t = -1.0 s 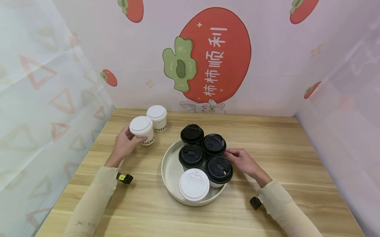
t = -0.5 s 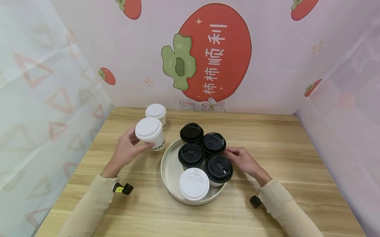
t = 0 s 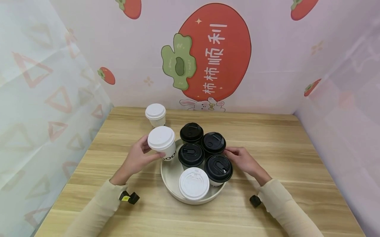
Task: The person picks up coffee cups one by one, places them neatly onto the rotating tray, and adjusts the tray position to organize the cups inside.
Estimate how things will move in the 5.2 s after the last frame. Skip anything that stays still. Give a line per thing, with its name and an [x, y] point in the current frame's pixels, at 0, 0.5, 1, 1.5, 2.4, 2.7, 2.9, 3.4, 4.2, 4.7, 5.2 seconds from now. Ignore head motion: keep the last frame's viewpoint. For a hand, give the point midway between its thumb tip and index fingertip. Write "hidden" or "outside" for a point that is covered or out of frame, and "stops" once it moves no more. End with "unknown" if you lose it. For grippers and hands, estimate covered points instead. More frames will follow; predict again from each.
white-lidded paper coffee cup: [163, 143] [169, 145] [172, 148] [174, 148] [176, 139] stops
white-lidded paper coffee cup: [156, 115] [156, 115] [156, 115] [156, 115] [156, 115] [156, 115] [156, 115] [156, 116] [143, 123] [141, 133] [153, 150]
left hand: [160, 144] [166, 147] [168, 149] [170, 150] [143, 133] [147, 123] [152, 120] [157, 116] [144, 124] [143, 135] [154, 151]

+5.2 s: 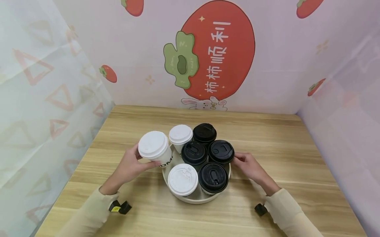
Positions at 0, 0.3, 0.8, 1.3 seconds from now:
white-lidded paper coffee cup: [156, 149] [161, 153] [166, 157] [169, 159]
left hand: [156, 151] [161, 156] [167, 159] [169, 161]

